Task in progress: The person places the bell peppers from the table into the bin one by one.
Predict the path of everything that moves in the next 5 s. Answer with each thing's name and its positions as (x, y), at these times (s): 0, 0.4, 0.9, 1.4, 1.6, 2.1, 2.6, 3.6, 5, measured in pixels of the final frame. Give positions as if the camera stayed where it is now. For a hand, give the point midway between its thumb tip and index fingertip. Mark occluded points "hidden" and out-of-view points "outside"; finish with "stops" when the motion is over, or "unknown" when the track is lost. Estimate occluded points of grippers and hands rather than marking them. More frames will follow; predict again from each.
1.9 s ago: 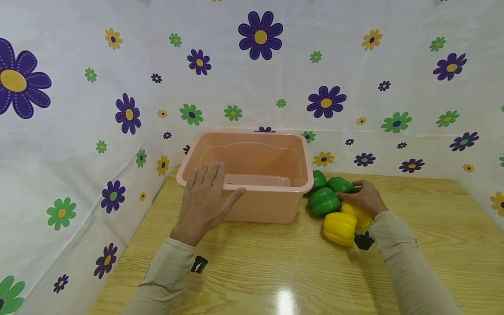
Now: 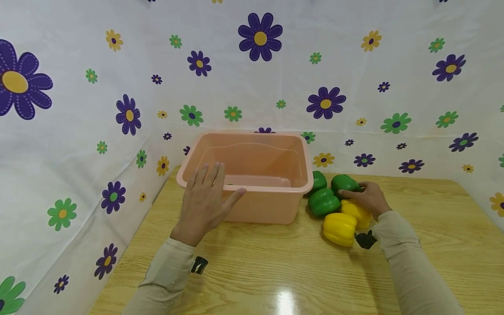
green bell pepper: (344, 186) (348, 183) (353, 175) (352, 167) (351, 164) (348, 156) (344, 150) (329, 142) (315, 139)
right hand: (335, 186) (338, 183) (343, 176) (342, 168) (342, 166) (338, 159) (336, 153) (321, 145) (308, 143)

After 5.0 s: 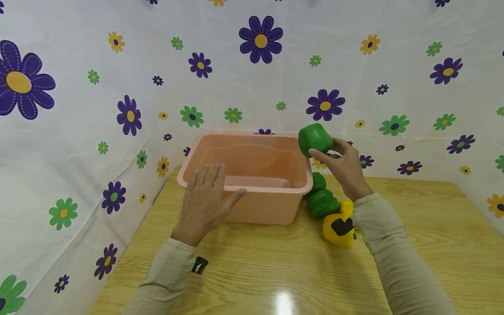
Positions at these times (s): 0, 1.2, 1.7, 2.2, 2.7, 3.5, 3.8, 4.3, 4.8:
green bell pepper: (315, 140) (308, 142) (303, 144) (300, 145) (271, 178) stops
right hand: (307, 144) (300, 145) (296, 147) (292, 148) (297, 146) (312, 143) (318, 143) (327, 148) (335, 153)

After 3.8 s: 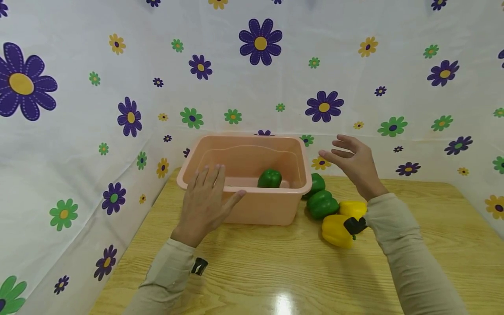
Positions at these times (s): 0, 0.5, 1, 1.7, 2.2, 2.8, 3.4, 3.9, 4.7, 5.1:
right hand: (317, 144) (326, 149) (334, 154) (341, 169) (340, 181) (340, 193) (340, 201) (342, 206) stops

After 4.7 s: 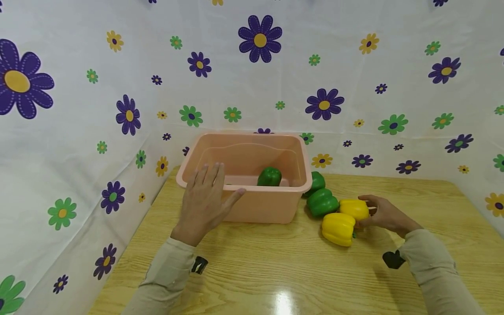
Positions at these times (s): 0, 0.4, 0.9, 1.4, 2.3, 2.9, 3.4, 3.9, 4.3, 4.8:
yellow bell pepper: (354, 211) (354, 211) (354, 211) (356, 208) (359, 189) (352, 173) (342, 159) (332, 148) (326, 144) (317, 142)
right hand: (342, 207) (342, 208) (341, 208) (342, 204) (345, 187) (340, 171) (330, 159) (322, 149) (315, 146) (306, 144)

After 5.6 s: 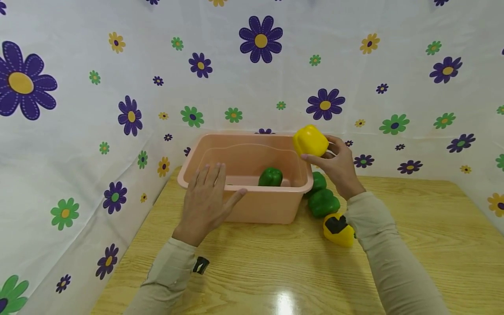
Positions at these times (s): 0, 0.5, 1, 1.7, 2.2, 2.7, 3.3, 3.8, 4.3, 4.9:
yellow bell pepper: (310, 142) (307, 142) (302, 143) (295, 146) (294, 147) (288, 164) (280, 185) stops
right hand: (301, 145) (297, 146) (293, 146) (286, 149) (285, 150) unknown

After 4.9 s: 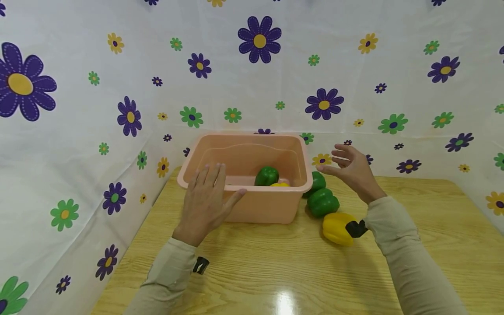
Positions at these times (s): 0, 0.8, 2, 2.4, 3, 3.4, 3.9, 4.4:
right hand: (314, 155) (315, 171) (313, 191) (312, 195) (312, 198) stops

